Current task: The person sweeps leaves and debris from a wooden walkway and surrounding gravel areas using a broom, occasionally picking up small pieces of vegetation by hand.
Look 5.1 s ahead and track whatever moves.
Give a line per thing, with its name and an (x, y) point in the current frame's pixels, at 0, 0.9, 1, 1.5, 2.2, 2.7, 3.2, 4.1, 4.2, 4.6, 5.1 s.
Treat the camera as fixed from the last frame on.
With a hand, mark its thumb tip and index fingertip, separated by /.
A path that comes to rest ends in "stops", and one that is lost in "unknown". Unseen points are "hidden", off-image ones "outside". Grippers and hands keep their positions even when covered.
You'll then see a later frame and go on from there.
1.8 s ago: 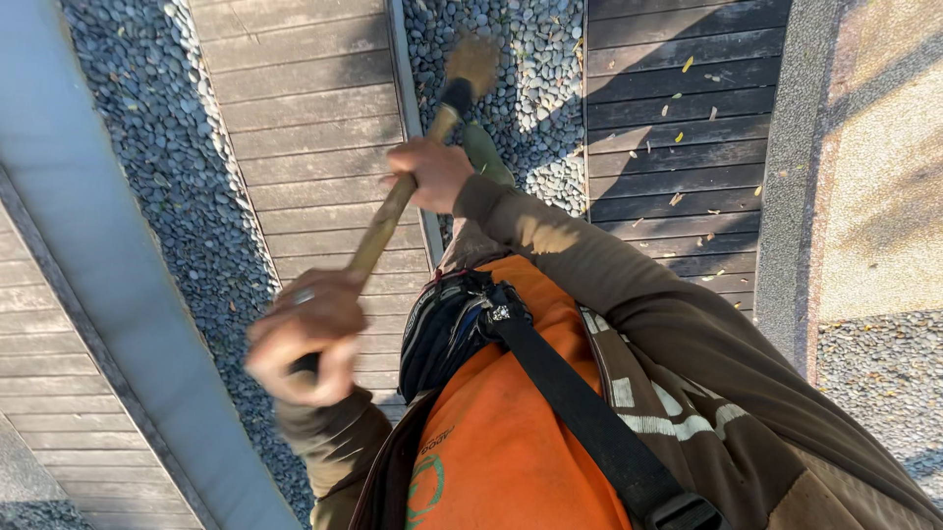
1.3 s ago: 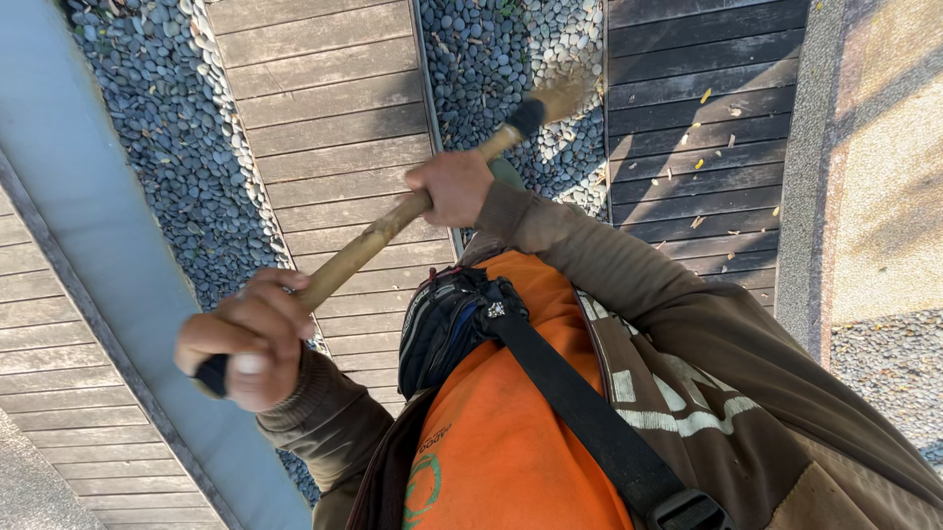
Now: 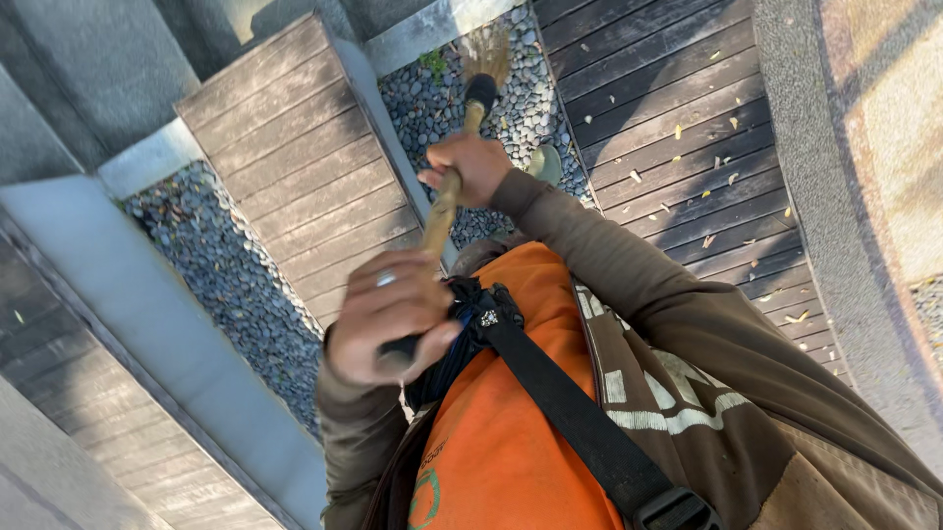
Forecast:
straw broom with wooden handle: (448, 194) (743, 100) (722, 94) (817, 94) (931, 196) outside outside (939, 448) (924, 460) outside outside
left hand: (454, 322)/(426, 327) (698, 144)/(688, 109) (719, 74)/(709, 21) (802, 119)/(828, 64) outside outside outside outside outside outside outside
right hand: (420, 179)/(452, 174) (722, 63)/(717, 99) (686, 80)/(678, 114) (796, 64)/(776, 94) (816, 154)/(787, 186) outside/(916, 241) outside (856, 371)/(829, 371) (863, 383)/(841, 383) (852, 454)/(821, 452) (877, 491)/(849, 487)

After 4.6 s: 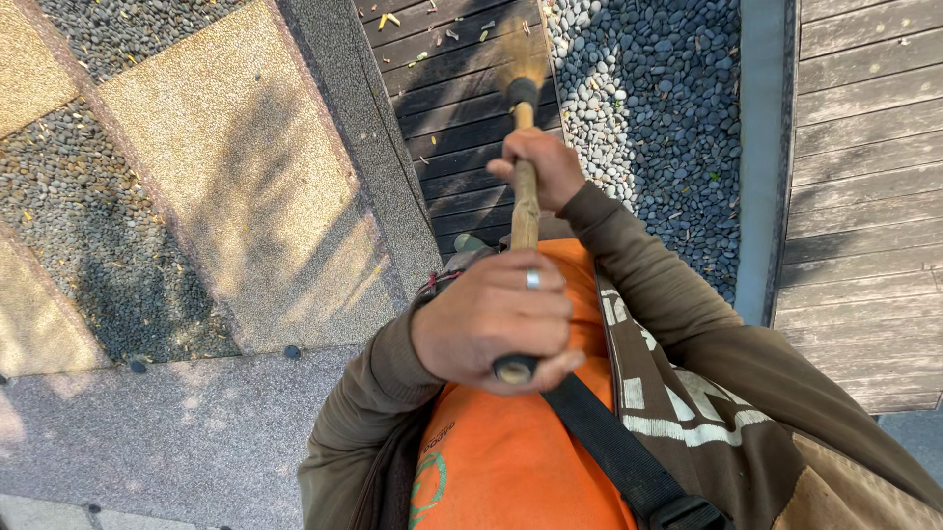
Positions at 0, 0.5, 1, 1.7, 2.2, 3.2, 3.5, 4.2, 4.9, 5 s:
straw broom with wooden handle: (525, 180) (508, 104) (444, 126) outside outside outside outside outside outside outside
left hand: (568, 356)/(524, 347) (634, 246)/(605, 243) (575, 195)/(548, 201) (447, 69)/(425, 51) outside outside outside outside outside outside
right hand: (492, 172)/(517, 167) (464, 114)/(485, 102) (407, 141)/(418, 126) outside outside outside outside (358, 86)/(369, 71) outside outside

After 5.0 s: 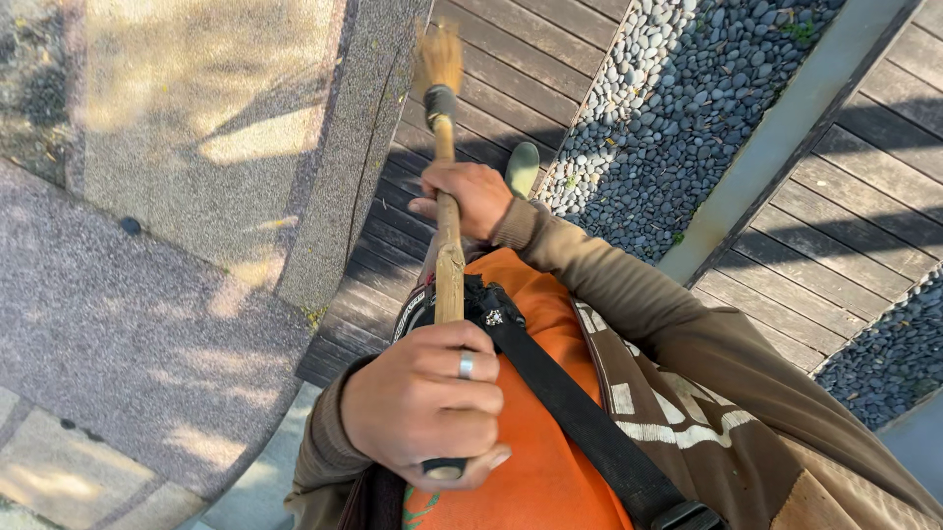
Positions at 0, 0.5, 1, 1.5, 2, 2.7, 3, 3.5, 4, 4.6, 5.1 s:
straw broom with wooden handle: (446, 221) (547, 140) outside outside outside outside outside outside outside outside outside
left hand: (505, 436)/(458, 426) (642, 344)/(622, 329) (628, 28)/(585, 8) outside outside outside outside outside outside unknown
right hand: (419, 211)/(445, 198) (495, 124)/(518, 116) outside outside outside outside outside outside outside outside outside

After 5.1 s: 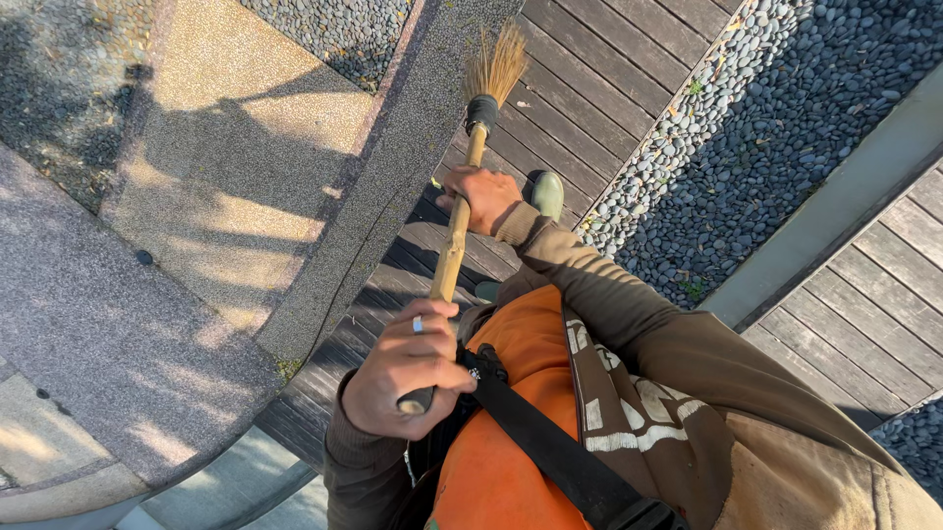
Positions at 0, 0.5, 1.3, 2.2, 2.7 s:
straw broom with wooden handle: (460, 213) (421, 327) (401, 433) (385, 463) (365, 480)
left hand: (456, 375)/(461, 376) (406, 506)/(408, 515) outside outside outside
right hand: (441, 203)/(455, 193) (418, 298)/(433, 289) (405, 386)/(417, 376) (396, 415)/(398, 401) (383, 433)/(382, 432)

